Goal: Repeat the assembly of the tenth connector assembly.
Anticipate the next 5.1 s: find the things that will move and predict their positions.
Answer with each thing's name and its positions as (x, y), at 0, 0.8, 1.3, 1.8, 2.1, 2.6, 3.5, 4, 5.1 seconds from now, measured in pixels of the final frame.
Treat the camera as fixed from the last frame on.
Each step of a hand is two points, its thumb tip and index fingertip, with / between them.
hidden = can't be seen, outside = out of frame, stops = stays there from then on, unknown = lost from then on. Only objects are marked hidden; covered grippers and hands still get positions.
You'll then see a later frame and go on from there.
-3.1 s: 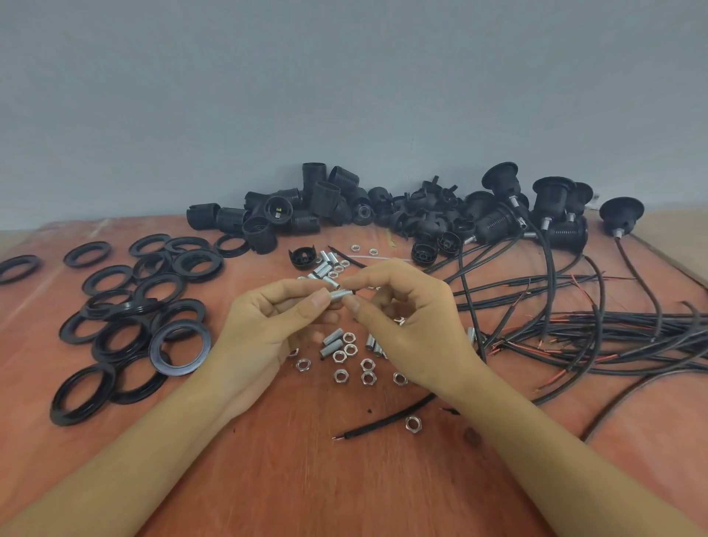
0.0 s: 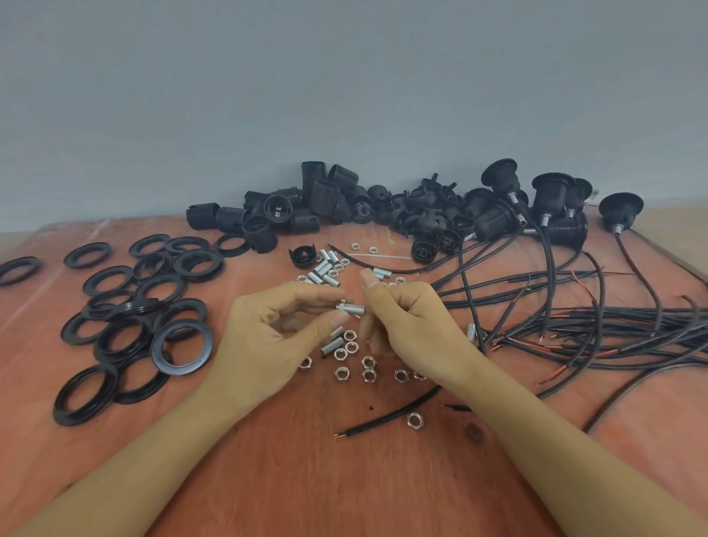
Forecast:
threaded metal tube: hidden (337, 304) (331, 306) (326, 303) (323, 302) (319, 299) (319, 299) (320, 286) (333, 314)
silver hex nut: hidden hidden hidden hidden hidden (305, 301) (317, 289) (324, 282) (341, 313)
black plastic socket cap: hidden hidden hidden hidden hidden hidden hidden (341, 276) (357, 313)

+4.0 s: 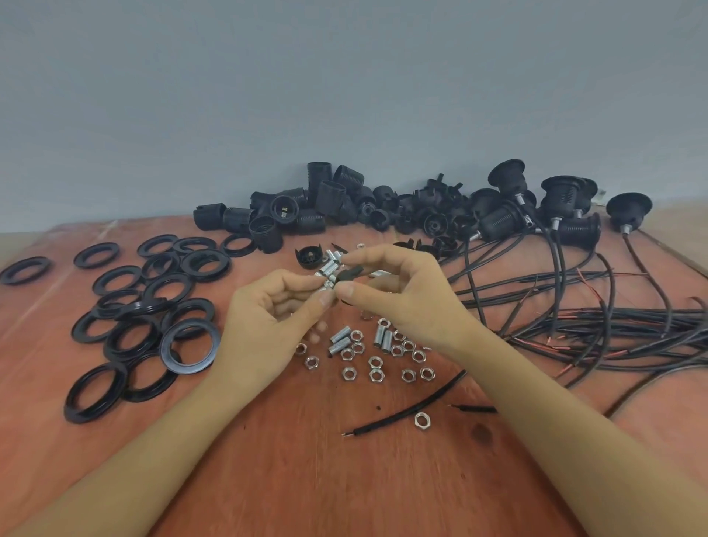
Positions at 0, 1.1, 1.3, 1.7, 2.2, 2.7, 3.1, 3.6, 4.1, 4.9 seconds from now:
threaded metal tube: (327, 286) (341, 314) (332, 303) (330, 298) (334, 297) (325, 293) (335, 300) (320, 284) (342, 304) hidden
silver hex nut: (331, 282) (348, 313) (342, 302) (341, 297) (344, 295) (337, 292) (347, 300) (330, 281) (348, 303) hidden
black plastic socket cap: (348, 276) (364, 313) (356, 303) (356, 298) (357, 295) (350, 293) (362, 300) (343, 278) (362, 308) (311, 284)
left hand: (330, 298)/(328, 286) (341, 316)/(362, 293) (333, 309)/(348, 291) (335, 305)/(342, 294) (336, 304)/(342, 289) (328, 296)/(338, 282) (340, 306)/(348, 294) (326, 285)/(331, 276) (344, 307)/(352, 298) (341, 294)/(319, 265)
right hand: (340, 290)/(341, 263) (354, 267)/(363, 308) (346, 281)/(351, 281) (346, 294)/(349, 278) (353, 280)/(350, 276) (355, 265)/(348, 301) (358, 266)/(346, 297) (353, 284)/(348, 256) (344, 276)/(377, 341) (353, 311)/(362, 308)

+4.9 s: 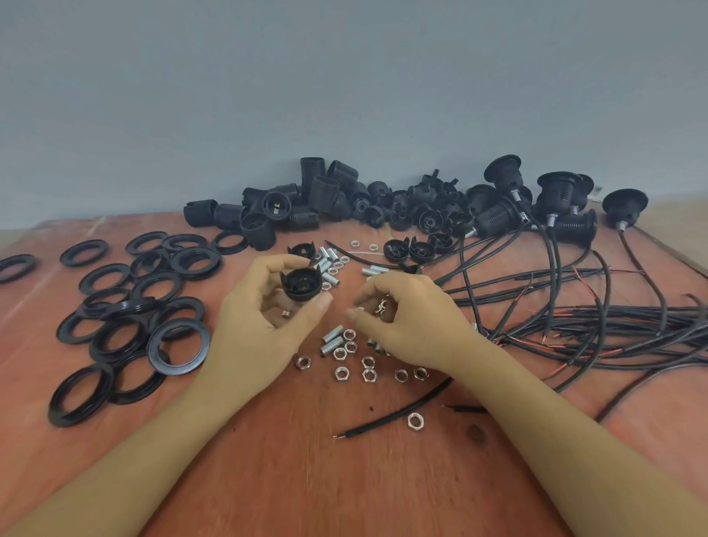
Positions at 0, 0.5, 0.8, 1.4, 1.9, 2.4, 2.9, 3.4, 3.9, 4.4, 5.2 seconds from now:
threaded metal tube: hidden hidden hidden hidden hidden (302, 308) (314, 314) (305, 324) (313, 319) (305, 324) hidden
black plastic socket cap: (302, 283) (308, 288) (306, 287) (309, 289) (309, 289) (321, 300) (331, 313) (328, 322) (333, 313) (328, 319) (336, 321)
black two-wire cable: (520, 292) (520, 292) (520, 292) (537, 287) (534, 289) (489, 307) (510, 326) (503, 332) (495, 336) (352, 310) (383, 315)
left hand: (333, 293)/(311, 264) (337, 299)/(322, 269) (329, 304)/(319, 269) (335, 303)/(323, 268) (332, 307)/(324, 269) (334, 317)/(335, 272) (330, 326)/(352, 278) (347, 339)/(352, 289) (355, 332)/(357, 261) (347, 341)/(338, 283) (353, 344)/(350, 281)
right hand: (346, 310)/(355, 307) (359, 284)/(362, 264) (383, 273)/(382, 260) (438, 307)/(443, 310) (405, 268)/(401, 267) (361, 292)/(358, 302) (355, 303)/(353, 295) (355, 305)/(351, 294) (375, 308)/(336, 274) (377, 295)/(350, 264) (352, 302)/(328, 258)

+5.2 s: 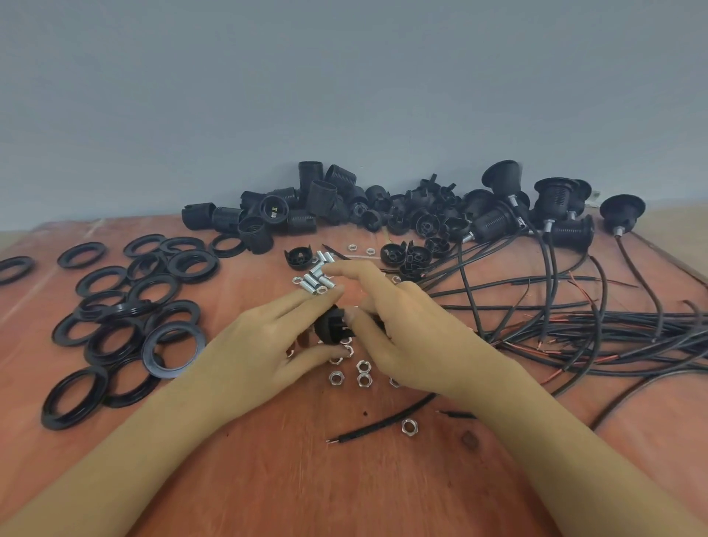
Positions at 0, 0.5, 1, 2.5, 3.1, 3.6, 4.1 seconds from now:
black plastic socket cap: (331, 326) (335, 323) (336, 324) (339, 304) (307, 289) (308, 293) (295, 288)
black two-wire cable: (374, 320) (373, 316) (377, 313) (209, 360) (208, 354) (209, 356) (201, 361)
left hand: (347, 348)/(345, 285) (344, 342)/(337, 298) (344, 342)/(341, 297) (363, 292)/(372, 291) (336, 266)/(339, 284) (343, 278)/(340, 283) (329, 267)/(330, 278)
right hand: (347, 306)/(323, 262) (348, 296)/(329, 262) (352, 283)/(336, 263) (365, 281)/(376, 256) (371, 285)/(373, 246) (386, 267)/(383, 239) (330, 220)/(327, 194)

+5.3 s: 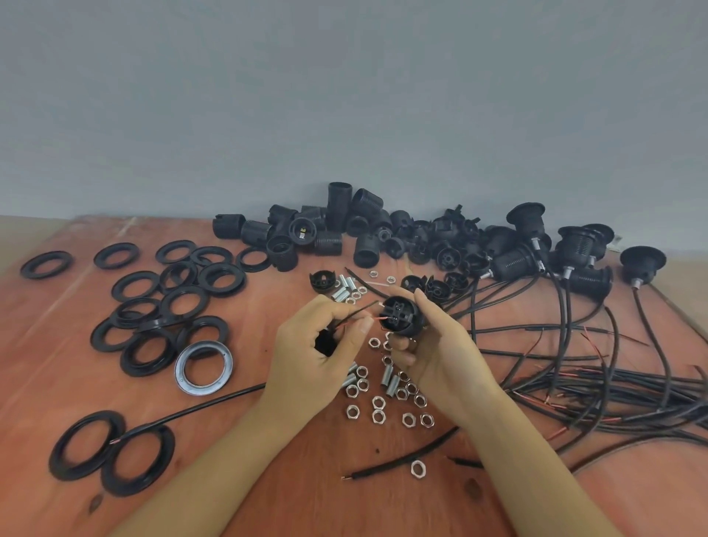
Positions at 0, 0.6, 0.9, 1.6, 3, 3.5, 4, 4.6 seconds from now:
black threaded socket body: (403, 316) (390, 326) (388, 326) (388, 326) (389, 329) (387, 331) (391, 328) (390, 326)
right hand: (407, 293)/(376, 291) (397, 308)/(375, 298) (395, 309)/(376, 297) (393, 309)/(378, 295) (385, 315)/(378, 293) (386, 316)/(381, 290) (391, 312)/(385, 286) (392, 311)/(384, 285)

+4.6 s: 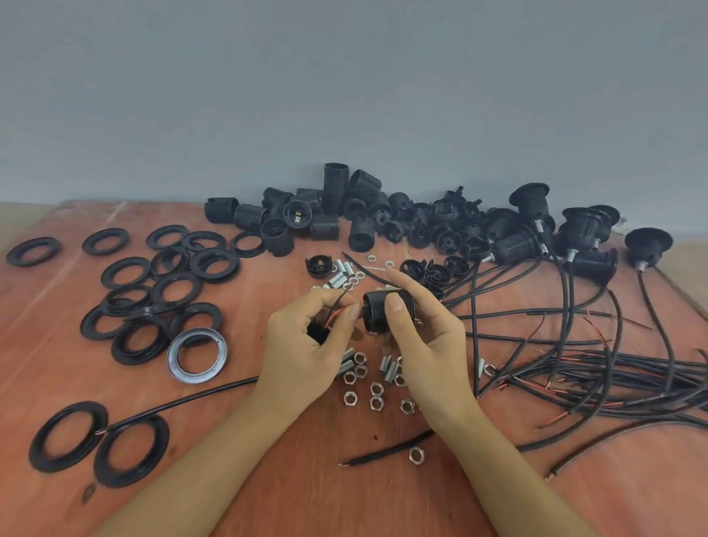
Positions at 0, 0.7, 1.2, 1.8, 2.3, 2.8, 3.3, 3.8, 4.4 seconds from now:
black plastic socket cap: (317, 331) (313, 323) (323, 336) (334, 346) stops
black threaded socket body: (388, 311) (388, 302) (405, 318) stops
left hand: (355, 305)/(360, 304) (349, 292)/(352, 287) (367, 309)/(370, 305) (374, 321)/(375, 327) (371, 322)/(377, 329) (374, 320)/(377, 327) (372, 319)/(375, 326) (373, 319)/(380, 326) (371, 317)/(374, 326)
right hand: (390, 296)/(382, 270) (386, 301)/(384, 269) (411, 278)/(386, 321) (413, 276)/(392, 321) stops

